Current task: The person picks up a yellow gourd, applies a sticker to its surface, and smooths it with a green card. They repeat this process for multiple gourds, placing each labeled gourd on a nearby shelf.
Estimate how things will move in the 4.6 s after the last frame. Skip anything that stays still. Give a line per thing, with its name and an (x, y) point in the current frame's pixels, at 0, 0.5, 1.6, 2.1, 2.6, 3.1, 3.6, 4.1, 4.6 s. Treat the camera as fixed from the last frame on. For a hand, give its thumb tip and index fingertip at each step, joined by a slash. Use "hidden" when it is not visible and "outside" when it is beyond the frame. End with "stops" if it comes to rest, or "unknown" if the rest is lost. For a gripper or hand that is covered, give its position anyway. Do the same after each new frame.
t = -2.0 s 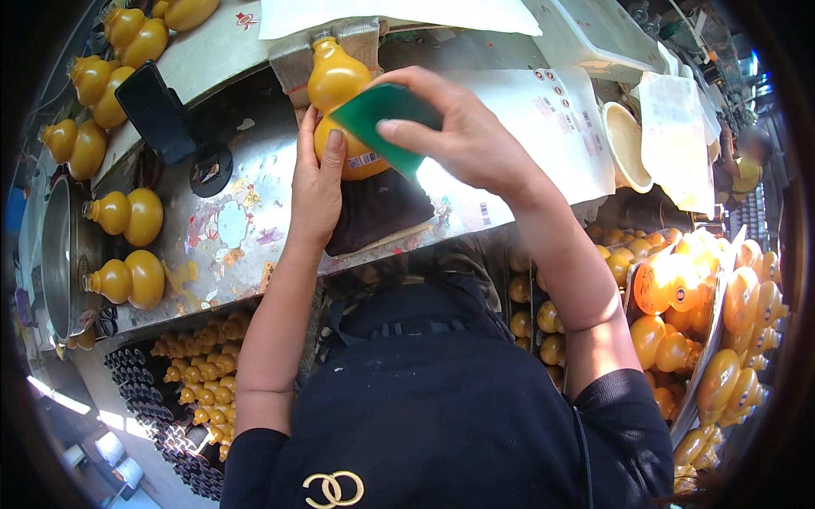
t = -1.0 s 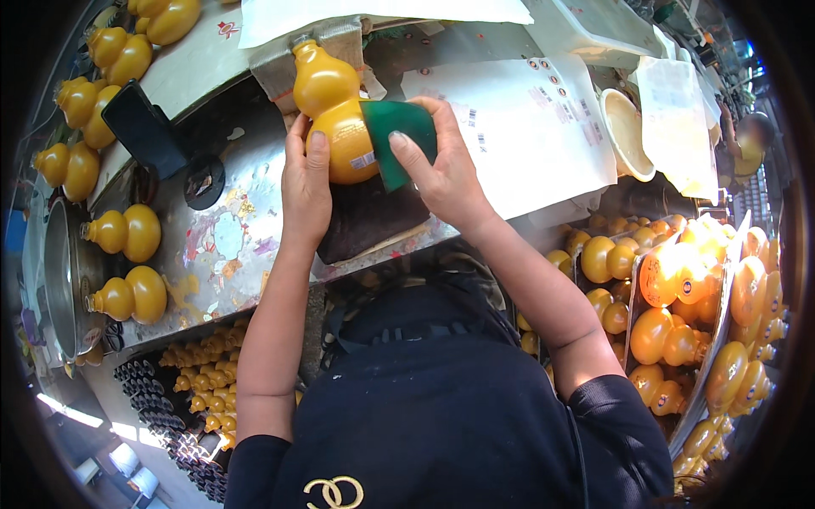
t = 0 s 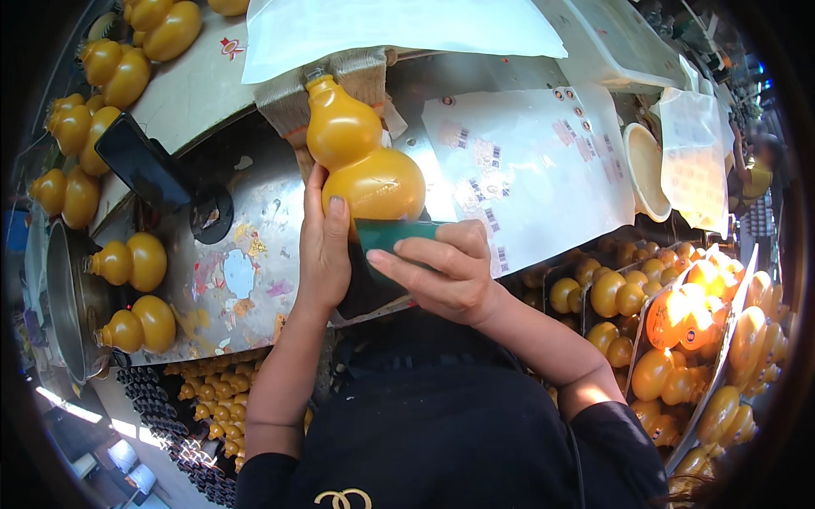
green smoothing card: (395, 238) (407, 185) (438, 164) (432, 202) (410, 241) (393, 241) (445, 212) (406, 227) (458, 179)
left hand: (335, 193)/(327, 157) (322, 194)/(327, 159) (314, 167)/(321, 144) (319, 162)/(326, 137) (316, 159)/(326, 136) (315, 159)/(332, 138) (387, 215)/(299, 137) (363, 230)/(299, 136) (388, 215)/(304, 134)
right hand: (404, 265)/(381, 258) (397, 205)/(395, 170) (437, 157)/(459, 138) (426, 210)/(436, 186) (420, 263)/(409, 265) (407, 262)/(396, 267) (445, 217)/(457, 201) (418, 252)/(414, 255) (450, 175)/(457, 155)

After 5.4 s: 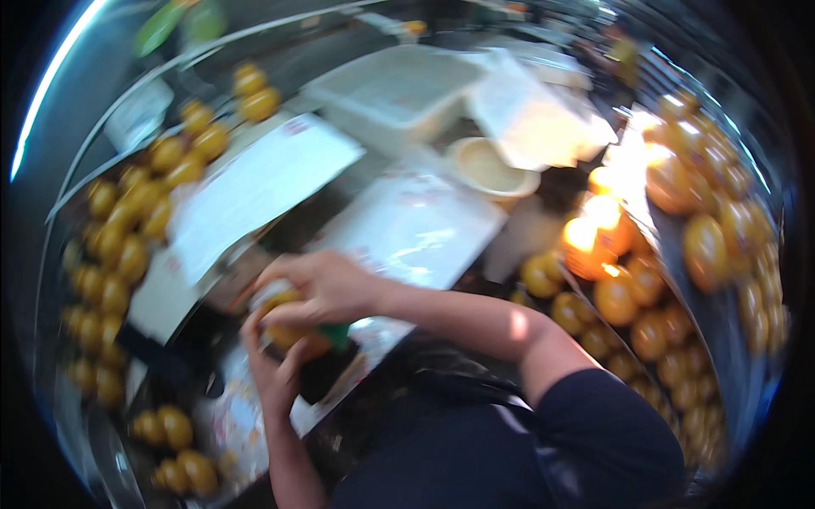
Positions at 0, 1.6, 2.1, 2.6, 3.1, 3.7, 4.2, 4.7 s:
yellow gourd bottle with barcode label: (288, 321) (747, 310) (710, 234) stops
green smoothing card: (334, 335) (756, 303) hidden hidden hidden (399, 349) (401, 359) (403, 357)
plain yellow gourd bottle: (255, 94) (255, 94) (244, 107) (248, 110) (97, 245) (112, 478) (126, 471) (131, 489)
left hand: (301, 341)/(259, 311) (286, 209)/(282, 188) (225, 81)/(220, 71) (239, 83)/(232, 85) (39, 260)/(42, 248) (105, 480)/(101, 477) (128, 484)/(127, 480) (122, 484)/(121, 484)
right hand: (275, 319)/(261, 280) (759, 259)/(751, 241) (459, 270)/(456, 265) (448, 268)/(444, 263) (401, 294)/(394, 296) (359, 327)/(357, 331) (355, 333)/(351, 336) (359, 333)/(356, 337)

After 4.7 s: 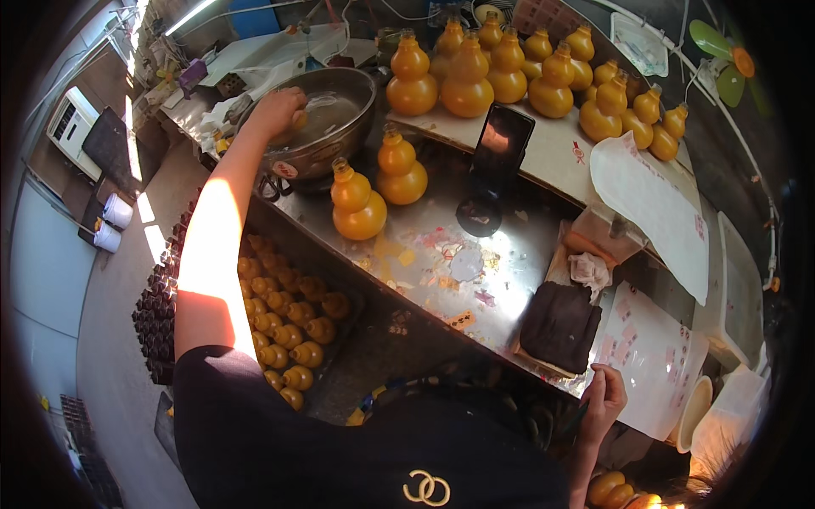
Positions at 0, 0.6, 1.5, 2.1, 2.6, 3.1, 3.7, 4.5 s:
green smoothing card: (582, 415) (561, 407) (571, 358) (640, 405) (647, 347) (608, 389) (601, 415) (588, 452)
plain yellow gourd bottle: (297, 118) (297, 83) (610, 296) (613, 299) (606, 295) (611, 288) (609, 291) (607, 295)
left hand: (302, 109)/(300, 106) (259, 32)/(262, 23) (561, 314)/(589, 270) (570, 319)/(593, 271) (564, 314)/(581, 265) (574, 299)/(586, 264) (613, 337)/(637, 305) (571, 308)/(592, 264)
right hand: (599, 374)/(594, 370) (575, 361)/(577, 351) (591, 306)/(610, 285) (665, 377)/(671, 372) (669, 335)/(675, 335) (632, 370)/(634, 361) (604, 418)/(627, 401) (624, 432)/(627, 429)

